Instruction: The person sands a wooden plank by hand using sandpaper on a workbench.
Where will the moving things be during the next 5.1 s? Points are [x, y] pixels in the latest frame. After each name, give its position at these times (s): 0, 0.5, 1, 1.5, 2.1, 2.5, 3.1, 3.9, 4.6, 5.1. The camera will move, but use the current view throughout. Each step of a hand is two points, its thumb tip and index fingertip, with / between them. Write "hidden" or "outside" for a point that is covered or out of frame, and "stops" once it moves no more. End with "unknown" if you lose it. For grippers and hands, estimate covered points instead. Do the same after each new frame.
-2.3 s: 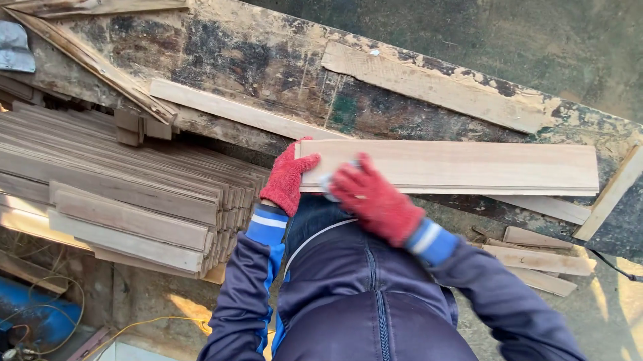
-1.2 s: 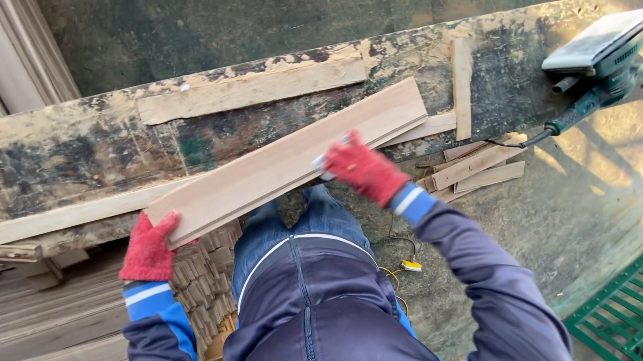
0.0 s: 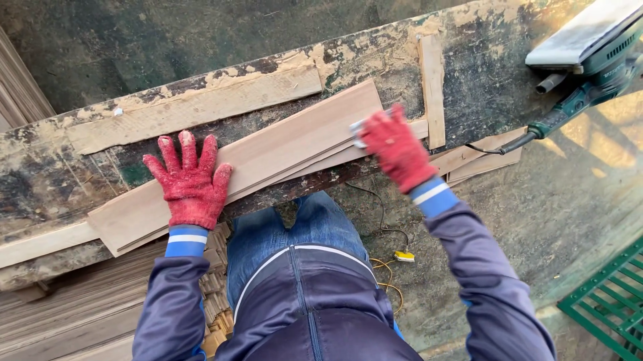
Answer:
wide grooved wooden plank: [242, 164] [243, 164] [265, 173] [320, 177] [317, 167] [322, 159] [364, 158] [348, 146] [346, 147] [356, 146]
folded white sandpaper: [362, 131] [389, 125] [402, 180] [335, 187] [322, 164] [339, 139] [545, 118] [235, 180] [363, 114] [404, 87]
left hand: [230, 169]/[210, 139] [233, 173]/[213, 141] [222, 238]/[187, 192] [250, 231]/[242, 212] [246, 228]/[238, 209] [259, 225]/[249, 206] [307, 190]/[302, 176] [244, 210]/[160, 205] [249, 203]/[180, 183] [266, 168]/[237, 145]
right hand: [371, 144]/[351, 134] [395, 138]/[382, 127] [407, 189]/[413, 173] [336, 200]/[333, 187] [346, 172]/[334, 154] [360, 144]/[353, 128] [531, 139]/[551, 121] [250, 196]/[239, 178] [350, 138]/[350, 121] [382, 119]/[387, 97]

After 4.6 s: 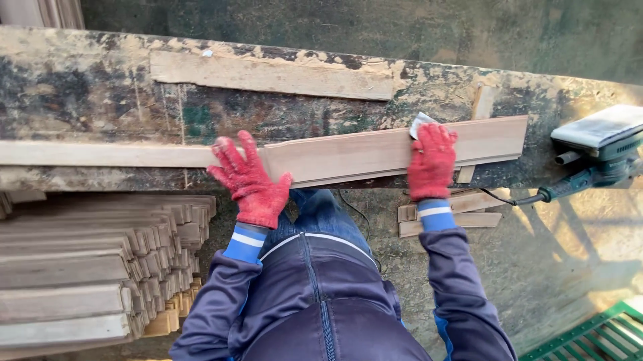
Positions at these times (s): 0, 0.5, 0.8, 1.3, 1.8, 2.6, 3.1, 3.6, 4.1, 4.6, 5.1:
wide grooved wooden plank: [394, 151] [403, 152] [411, 150] [409, 149] [417, 147] [404, 158] [402, 158] [404, 154] [397, 156] stops
folded white sandpaper: [422, 125] [462, 114] [360, 144] [335, 156] [345, 143] [476, 147] [423, 152] [399, 166] [428, 147] [427, 168] [317, 187]
left hand: [294, 175]/[243, 134] [319, 147]/[303, 117] [317, 146]/[299, 117] [318, 142]/[302, 111] [326, 143]/[310, 113] [316, 151]/[301, 122] [311, 154]/[294, 124] [309, 153]/[292, 125] [308, 151]/[290, 122] [304, 151]/[285, 121] [301, 153]/[284, 123]
right hand: [402, 144]/[407, 129] [433, 136]/[445, 118] [371, 161]/[373, 138] [359, 169]/[357, 144] [358, 160]/[370, 134] [476, 161]/[475, 145] [433, 163]/[429, 146] [412, 180]/[404, 162] [432, 168]/[439, 144] [430, 187]/[426, 169] [336, 207]/[326, 194]

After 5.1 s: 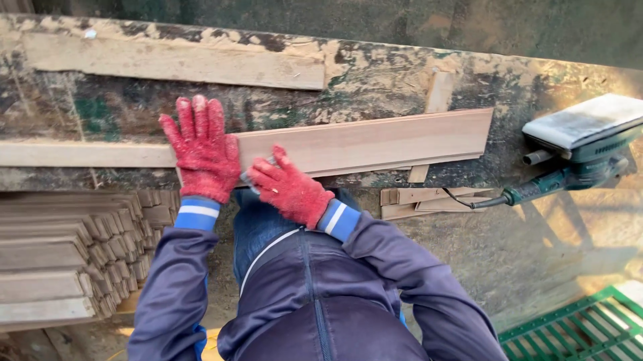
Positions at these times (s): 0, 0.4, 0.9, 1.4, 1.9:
wide grooved wooden plank: [345, 147] [341, 148] [348, 154] [339, 164] [348, 158]
folded white sandpaper: [253, 175] [478, 157] [419, 159] [212, 175] [213, 172]
left hand: [233, 136]/[211, 100] [233, 141]/[212, 105] [190, 168]/[182, 162] [204, 170]/[198, 161] [213, 170]/[205, 162]
right hand: [274, 198]/[263, 183] [478, 169]/[471, 155] [411, 181]/[411, 161] [238, 197]/[216, 179] [233, 198]/[204, 187]

